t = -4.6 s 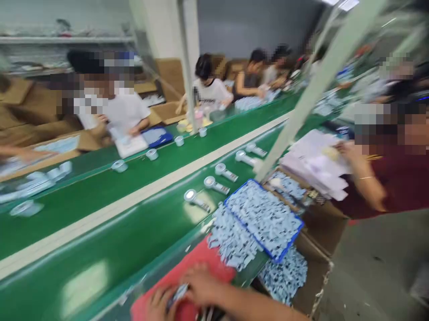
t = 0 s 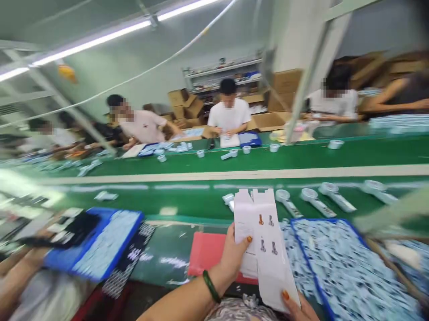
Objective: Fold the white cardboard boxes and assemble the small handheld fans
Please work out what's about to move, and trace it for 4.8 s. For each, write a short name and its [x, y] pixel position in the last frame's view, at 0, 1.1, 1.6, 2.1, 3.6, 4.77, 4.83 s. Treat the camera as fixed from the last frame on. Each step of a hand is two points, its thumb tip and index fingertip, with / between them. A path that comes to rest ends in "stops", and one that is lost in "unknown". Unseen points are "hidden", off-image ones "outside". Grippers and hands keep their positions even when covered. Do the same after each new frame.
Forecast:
stack of flat white box blanks: [263, 245] [159, 248] [154, 241] stops
white cardboard fan box: hidden hidden [156, 269] [188, 260] [206, 220] [221, 217] [222, 212]
left hand: [253, 237]/[245, 221] [147, 238]/[151, 234] [153, 247]/[167, 239] [165, 285]/[187, 243] [207, 242]/[198, 217] [209, 223]/[205, 203] [201, 213]/[200, 203]
right hand: [270, 284]/[259, 271] [192, 243]/[203, 231] [170, 268]/[175, 261] [208, 240]/[209, 238] [214, 233]/[224, 199] [222, 233]/[224, 213] [221, 231]/[223, 219]

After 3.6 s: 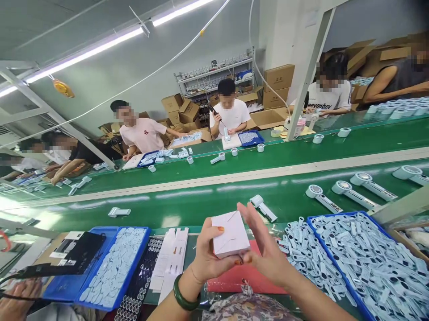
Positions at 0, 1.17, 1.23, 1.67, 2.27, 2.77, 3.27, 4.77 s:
white cardboard fan box: [229, 235] [243, 231] [243, 224] [248, 204] [262, 192] stops
white cardboard fan box: hidden hidden hidden hidden [176, 268] [175, 266] [156, 272] [218, 235]
left hand: [237, 261]/[223, 233] [231, 236]/[221, 213] [219, 225]/[214, 213] [212, 248]/[204, 237] [175, 282]/[167, 267] [172, 287]/[166, 270] [148, 269]/[145, 256] [223, 260]/[210, 224]
right hand: [245, 251]/[247, 209] [246, 246]/[245, 223] [244, 244]/[243, 228] [230, 210]/[240, 205] [222, 224]/[227, 222] [186, 241]/[186, 239] [170, 251]/[173, 249] [231, 234]/[224, 229]

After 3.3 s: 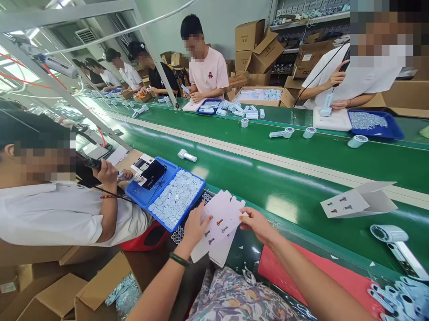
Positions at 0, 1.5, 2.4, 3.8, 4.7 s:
light blue handheld fan: [398, 248] [398, 248] [398, 248] [398, 248] outside
white cardboard fan box: [217, 225] [346, 254] [351, 259] [361, 257] [374, 263]
left hand: [210, 218]/[207, 204] [347, 289]/[328, 229] [357, 281]/[362, 253] [381, 260]/[376, 234] [380, 242]/[341, 216]
right hand: [239, 217]/[239, 215] [408, 283]/[380, 261] outside/[428, 249] [366, 278]/[384, 245] outside

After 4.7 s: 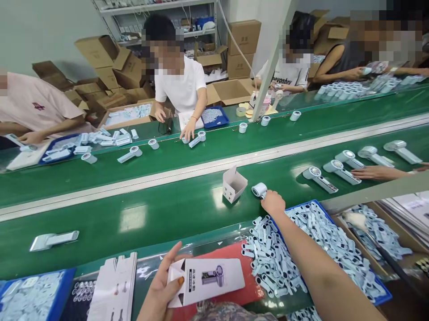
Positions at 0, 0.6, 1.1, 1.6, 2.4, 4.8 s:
light blue handheld fan: [261, 192] [272, 186] [281, 206] stops
white cardboard fan box: [204, 280] [207, 275] outside outside outside [203, 273]
left hand: [185, 271]/[181, 243] [187, 269]/[181, 240] outside/[171, 274] outside outside/[120, 298] [152, 311]/[150, 268]
right hand: [264, 198]/[268, 193] [271, 199]/[272, 190] outside/[193, 301] outside outside/[177, 286] [192, 304]/[187, 267]

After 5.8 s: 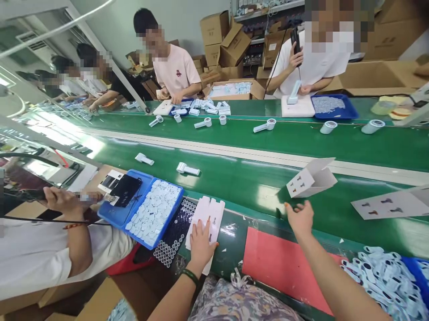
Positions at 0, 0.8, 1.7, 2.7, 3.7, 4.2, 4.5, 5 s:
white cardboard fan box: [207, 226] [205, 230] [240, 247] [284, 269] [313, 271] [314, 273] [308, 265] [283, 221]
left hand: [214, 242]/[209, 220] [198, 236]/[196, 220] [247, 270]/[244, 228] [293, 313]/[301, 278] [324, 287]/[309, 247] [331, 287]/[318, 251] [308, 277]/[293, 224] [258, 218]/[250, 206]
right hand: [283, 203]/[300, 200] [217, 225]/[217, 224] [274, 244]/[268, 235] [302, 274]/[290, 259] [315, 297]/[339, 251] [318, 297]/[336, 253] [315, 291]/[330, 242] [268, 238]/[263, 224]

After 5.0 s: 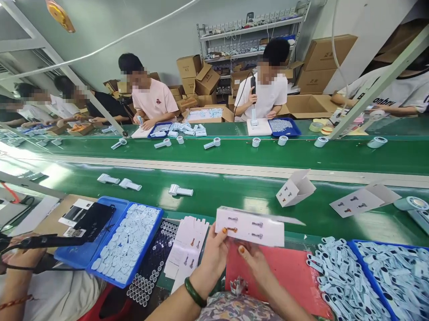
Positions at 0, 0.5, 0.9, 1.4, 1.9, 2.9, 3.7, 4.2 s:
white cardboard fan box: [251, 228] [265, 181] [271, 186] stops
white cardboard fan box: hidden [192, 244] [189, 248] [185, 266] [224, 286] [247, 262] [264, 275] [262, 279]
left hand: [227, 229]/[222, 219] [202, 262]/[190, 239] [194, 259]/[190, 240] [177, 259]/[178, 242] [218, 314]/[220, 262] [258, 299]/[241, 249] [261, 274]/[255, 256] [262, 276]/[256, 254]
right hand: [239, 246]/[237, 234] [256, 194]/[269, 189] [228, 223]/[230, 220] [206, 262]/[203, 253] [225, 263]/[225, 273] [256, 260]/[250, 255] [264, 301]/[270, 244] [260, 301]/[266, 248]

